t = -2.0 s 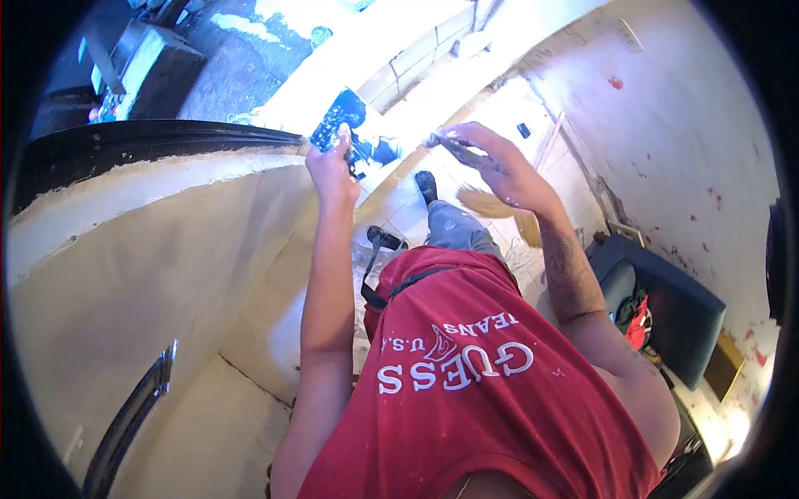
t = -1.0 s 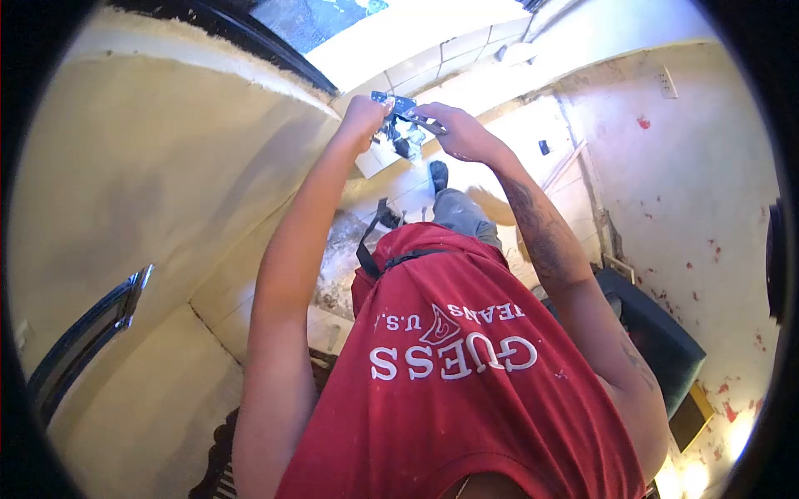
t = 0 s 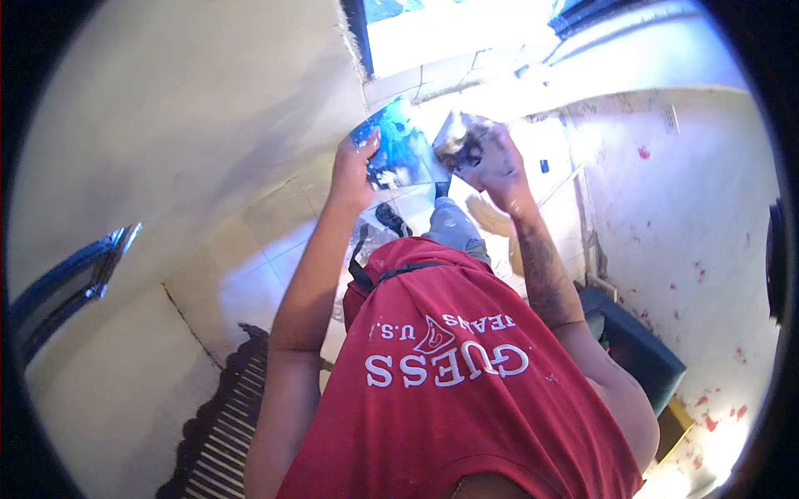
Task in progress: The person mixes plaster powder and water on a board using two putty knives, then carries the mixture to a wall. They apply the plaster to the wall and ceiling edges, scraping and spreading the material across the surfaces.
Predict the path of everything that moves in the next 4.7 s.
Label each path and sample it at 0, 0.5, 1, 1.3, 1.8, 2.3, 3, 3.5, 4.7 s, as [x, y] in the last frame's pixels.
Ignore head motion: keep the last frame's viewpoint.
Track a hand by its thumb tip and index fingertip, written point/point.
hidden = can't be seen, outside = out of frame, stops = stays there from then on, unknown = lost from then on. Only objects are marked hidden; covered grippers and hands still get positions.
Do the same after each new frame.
dark metal putty blade: [398, 146] [385, 123] [403, 133] [381, 141] [354, 173] [331, 169] [321, 157] [319, 193] [322, 149]
plaster-smeared silver putty blade: [471, 148] [487, 134] [430, 150] [428, 195] [449, 182] [406, 208] [365, 180] [492, 137] hidden
left hand: [379, 131]/[389, 129] [375, 115]/[381, 110] [406, 120]/[399, 125] [378, 127]/[377, 131] [336, 161]/[346, 156] [317, 159]/[320, 156] [306, 158]/[303, 156] [295, 189]/[307, 178] [317, 161]/[323, 145]
right hand: [472, 181]/[469, 122] [492, 146]/[479, 119] [458, 170]/[422, 143] [456, 205]/[418, 185] [472, 195]/[436, 171] [422, 219]/[375, 210] [401, 207]/[348, 193] [502, 150]/[487, 100] unknown

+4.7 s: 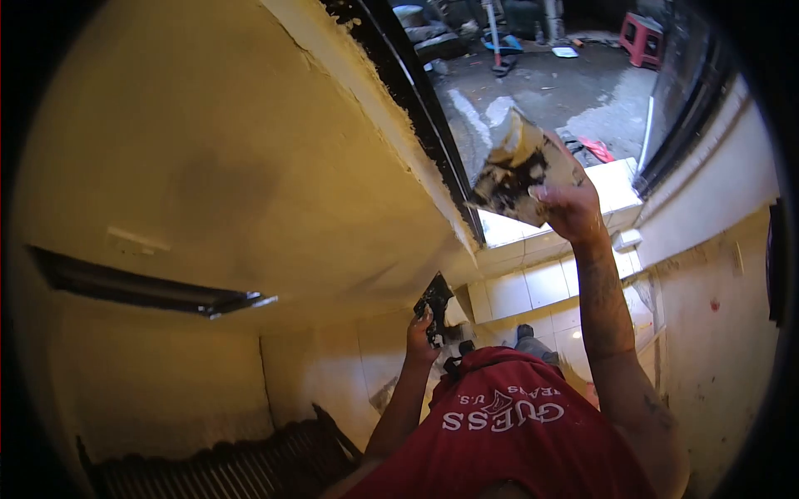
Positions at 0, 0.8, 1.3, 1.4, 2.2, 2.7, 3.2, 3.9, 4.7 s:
dark metal putty blade: [438, 309] [423, 317] [419, 316] [426, 314] [417, 303] [427, 309] [419, 302] [419, 309] [428, 307]
plaster-smeared silver putty blade: [522, 172] [498, 249] [508, 213] [510, 211] [487, 250] outside [410, 65] hidden [512, 264]
left hand: [433, 317]/[439, 307] [410, 318]/[421, 310] [409, 315]/[418, 308] [408, 309]/[419, 302] [401, 299]/[414, 288] [420, 312]/[424, 302] [413, 307]/[418, 300] [411, 308]/[419, 302] [420, 303]/[426, 297]
right hand: [545, 197]/[521, 131] [503, 273]/[511, 214] [509, 248]/[521, 177] [518, 260]/[533, 171] [504, 266]/[472, 234] outside [418, 101]/[354, 53] unknown

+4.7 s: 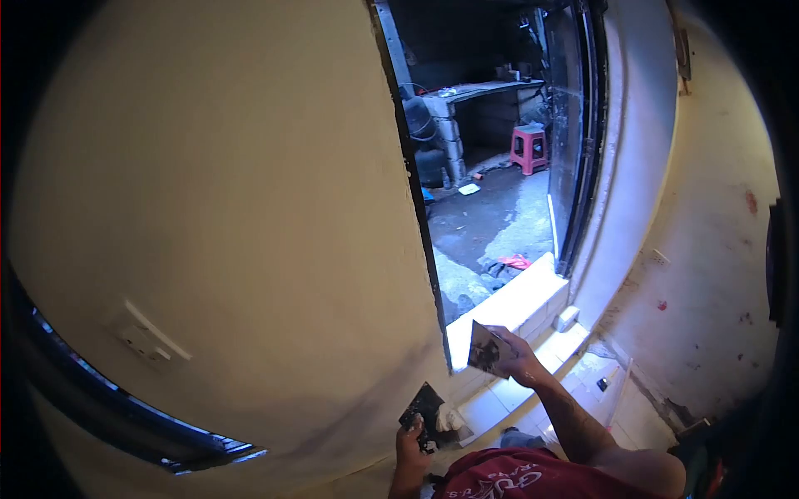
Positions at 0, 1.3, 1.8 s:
dark metal putty blade: [429, 418] [461, 377] [492, 335]
plaster-smeared silver putty blade: [491, 351] [509, 323] [533, 364]
left hand: [422, 417]/[425, 411] [441, 383]/[445, 382] [485, 333]/[484, 329]
right hand: [499, 366]/[486, 330] [531, 331]/[508, 297] [542, 372]/[523, 353]

